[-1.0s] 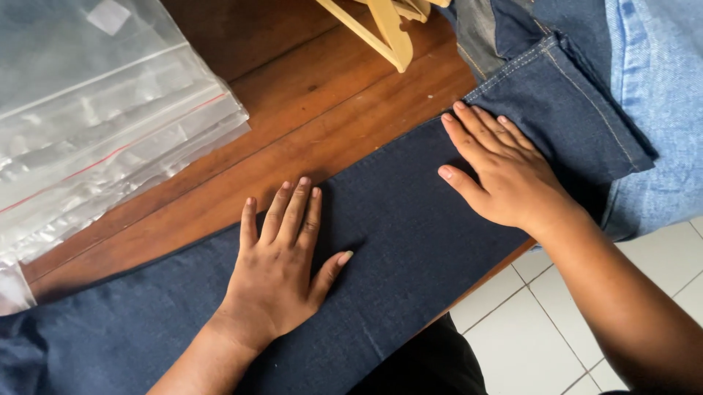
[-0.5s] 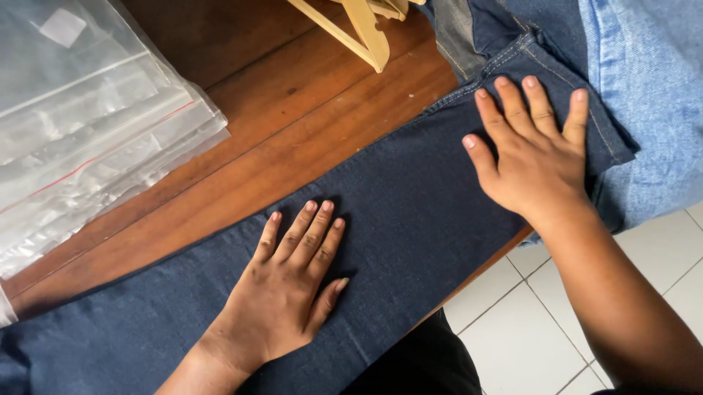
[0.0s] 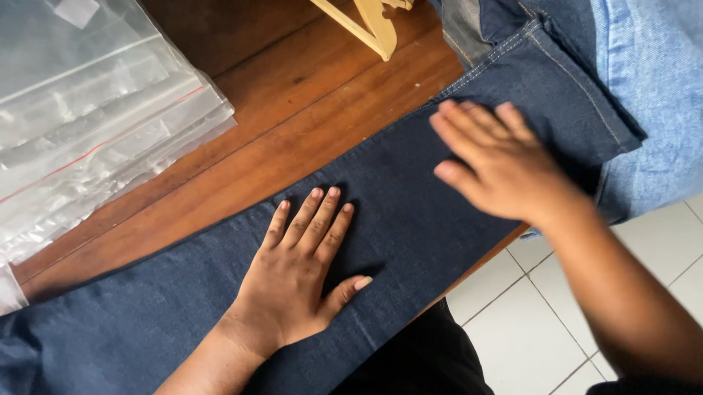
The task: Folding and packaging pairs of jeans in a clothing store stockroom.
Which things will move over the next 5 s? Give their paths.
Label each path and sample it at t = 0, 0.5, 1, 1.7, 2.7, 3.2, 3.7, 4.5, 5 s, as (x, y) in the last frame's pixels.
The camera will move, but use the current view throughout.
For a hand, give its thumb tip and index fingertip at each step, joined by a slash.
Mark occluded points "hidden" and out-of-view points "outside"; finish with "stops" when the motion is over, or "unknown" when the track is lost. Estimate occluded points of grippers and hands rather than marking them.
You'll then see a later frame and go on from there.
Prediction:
dark blue jeans: (313, 261) (313, 261) (313, 261) (310, 272) (238, 331) (230, 333) (224, 332) (165, 362) (187, 351)
left hand: (367, 279)/(347, 205) (405, 308)/(386, 222) (406, 303)/(393, 225) (391, 296)/(377, 226) outside outside outside outside (235, 208)/(212, 204)
right hand: (443, 162)/(437, 115) (392, 279)/(384, 207) (521, 175)/(521, 136) (534, 177)/(560, 176) (327, 366)/(287, 303) (309, 381)/(265, 317) (275, 347)/(243, 279) (338, 366)/(328, 308) (326, 367)/(313, 355)

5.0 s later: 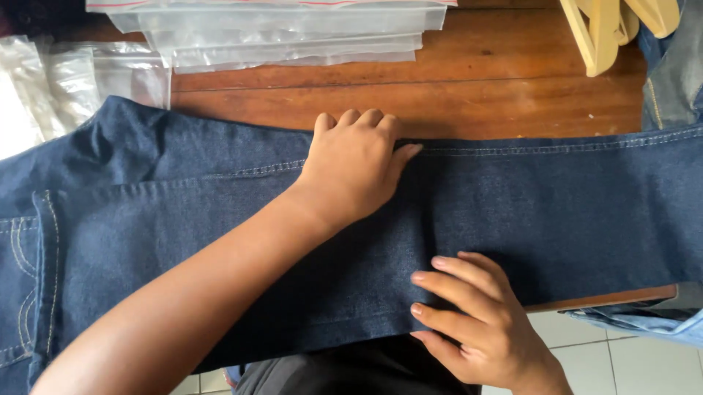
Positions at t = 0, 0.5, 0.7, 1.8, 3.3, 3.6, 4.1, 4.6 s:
dark blue jeans: (313, 244) (317, 242) (318, 236) (319, 242) (319, 247) (322, 250) (320, 247) (328, 249)
left hand: (412, 148)/(388, 133) (438, 233)/(430, 168) (443, 228)/(434, 165) (419, 149)/(405, 144) (432, 210)/(447, 150) (409, 207)/(410, 137) (285, 248)/(259, 178) (66, 293)/(24, 308)
right hand: (415, 331)/(415, 314) (436, 316)/(436, 315) (449, 301)/(448, 308) (451, 300)/(439, 287) (422, 336)/(433, 267) (451, 332)/(433, 269) (429, 305)/(433, 277) (421, 306)/(432, 280)

